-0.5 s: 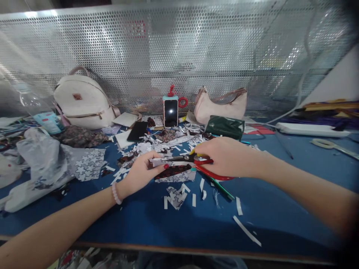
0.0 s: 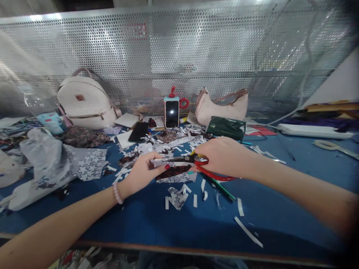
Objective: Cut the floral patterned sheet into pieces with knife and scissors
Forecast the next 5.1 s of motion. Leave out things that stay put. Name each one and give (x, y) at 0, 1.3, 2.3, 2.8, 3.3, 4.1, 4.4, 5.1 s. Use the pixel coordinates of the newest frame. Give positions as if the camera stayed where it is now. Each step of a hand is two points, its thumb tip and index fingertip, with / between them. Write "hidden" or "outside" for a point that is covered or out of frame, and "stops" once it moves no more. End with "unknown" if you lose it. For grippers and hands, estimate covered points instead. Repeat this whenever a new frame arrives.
red and yellow handled scissors: (195, 160) (197, 160) (197, 160) (195, 162) (196, 162) (194, 162) (194, 161) (213, 152)
floral patterned sheet with white backing: (176, 173) (176, 173) (176, 174) (175, 175) (176, 175) (175, 174) (175, 174) (159, 178)
left hand: (167, 165)/(163, 164) (167, 166)/(163, 164) (167, 167)/(164, 166) (169, 166)/(165, 167) (170, 168)/(165, 167) (170, 166)/(165, 167) (169, 166)/(165, 166) (153, 155)/(159, 149)
right hand: (196, 162)/(208, 164) (194, 165)/(207, 162) (193, 165)/(207, 160) (193, 165)/(205, 162) (194, 167)/(207, 162) (192, 165)/(205, 161) (192, 165)/(205, 161) (206, 151)/(215, 154)

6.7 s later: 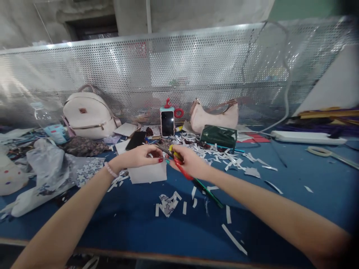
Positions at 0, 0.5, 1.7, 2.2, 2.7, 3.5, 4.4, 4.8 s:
red and yellow handled scissors: (174, 156) (191, 154) (186, 157) (183, 158) (186, 161) (187, 164) (183, 166) (190, 161)
left hand: (162, 159)/(164, 158) (160, 156)/(160, 160) (154, 150)/(153, 157) (158, 165)/(154, 158) (161, 169)/(145, 167) (161, 170)/(144, 166) (164, 172)/(145, 167) (161, 169)/(145, 166)
right hand: (170, 163)/(176, 159) (190, 161)/(198, 157) (186, 160)/(190, 158) (180, 164)/(190, 162) (180, 169)/(194, 162) (181, 172)/(195, 164) (177, 174)/(192, 166) (184, 168)/(197, 160)

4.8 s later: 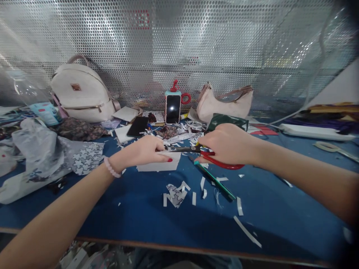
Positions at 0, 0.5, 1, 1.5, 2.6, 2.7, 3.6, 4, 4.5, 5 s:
red and yellow handled scissors: (202, 151) (198, 153) (196, 154) (194, 154) (212, 154) (213, 154) (216, 157) (215, 157) (211, 157) (204, 155)
floral patterned sheet with white backing: (159, 164) (160, 165) (161, 165) (160, 164) (161, 164) (162, 164) (169, 168) stops
left hand: (170, 158)/(152, 154) (171, 159)/(153, 154) (172, 161)/(153, 154) (172, 160)/(154, 155) (175, 156)/(156, 157) (175, 155)/(157, 157) (174, 149)/(171, 156) (171, 151)/(169, 157) (172, 151)/(170, 157) (173, 149)/(173, 157)
right hand: (195, 158)/(209, 150) (190, 160)/(208, 153) (188, 162)/(205, 153) (188, 161)/(203, 152) (207, 161)/(221, 157) (209, 161)/(222, 158) (209, 162)/(225, 160) (210, 162)/(224, 159) (203, 164)/(222, 157) (198, 162)/(216, 156)

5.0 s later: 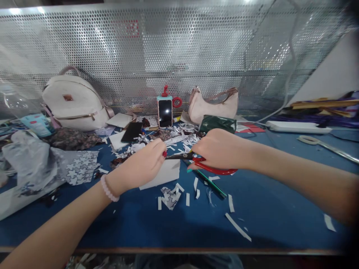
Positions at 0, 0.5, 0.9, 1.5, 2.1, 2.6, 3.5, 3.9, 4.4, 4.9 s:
red and yellow handled scissors: (194, 157) (189, 157) (186, 159) (203, 152) (199, 160) (198, 151) (185, 140) (185, 144) (181, 143) (179, 144)
floral patterned sheet with white backing: (162, 173) (162, 172) (165, 173) (160, 171) (160, 169) (172, 156) (169, 156) stops
left hand: (163, 153)/(164, 161) (160, 155)/(162, 162) (163, 154)/(164, 162) (159, 146)/(160, 131) (165, 154)/(161, 162) (163, 148)/(163, 145) (161, 149)/(162, 149) (160, 153)/(163, 148) (150, 151)/(153, 143) (144, 135)/(145, 140)
right hand: (188, 164)/(205, 157) (184, 165)/(203, 158) (183, 166)/(200, 159) (197, 155)/(212, 154) (186, 161)/(196, 169) (186, 155)/(199, 156) (175, 145)/(189, 139) (178, 148)/(194, 143) (173, 149)/(190, 143) (170, 152)/(189, 144)

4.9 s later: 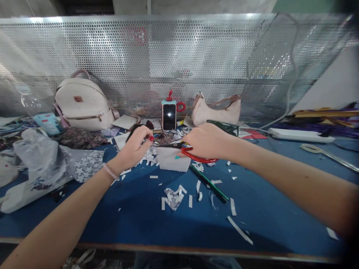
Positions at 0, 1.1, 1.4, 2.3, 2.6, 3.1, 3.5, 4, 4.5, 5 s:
red and yellow handled scissors: (184, 146) (193, 146) (194, 145) (193, 145) (194, 146) (194, 146) (192, 147) (189, 147) stops
left hand: (151, 137)/(152, 141) (165, 157)/(160, 163) (165, 156)/(162, 160) (164, 154)/(162, 160) (160, 148)/(162, 149) (164, 144)/(165, 146) (163, 142)/(162, 148) (164, 143)/(161, 147) stops
right hand: (175, 153)/(193, 146) (187, 153)/(201, 146) (188, 152)/(202, 147) (188, 151)/(204, 148) (187, 151)/(202, 148) (187, 152)/(201, 148) (184, 155)/(201, 146) (182, 155)/(199, 147) (183, 154)/(199, 147) (180, 158)/(197, 148)

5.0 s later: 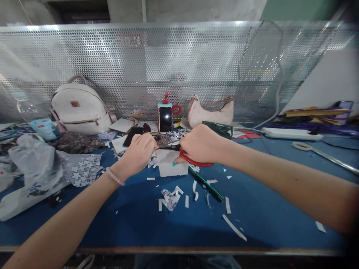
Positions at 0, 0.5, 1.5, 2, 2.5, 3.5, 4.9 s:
red and yellow handled scissors: (182, 149) (180, 149) (180, 148) (173, 149) (173, 149) hidden (191, 162)
floral patterned sheet with white backing: (172, 163) (172, 163) (169, 163) (167, 161) (167, 162) (167, 162) (164, 143)
left hand: (157, 147)/(154, 150) (157, 145)/(153, 148) (156, 146)/(154, 148) (152, 144)/(150, 148) (152, 143)/(150, 149) (152, 145)/(151, 150) (155, 154)/(168, 149)
right hand: (175, 160)/(192, 149) (175, 153)/(191, 150) (176, 154)/(189, 145) (173, 148)/(181, 145) (173, 148)/(182, 146) unknown

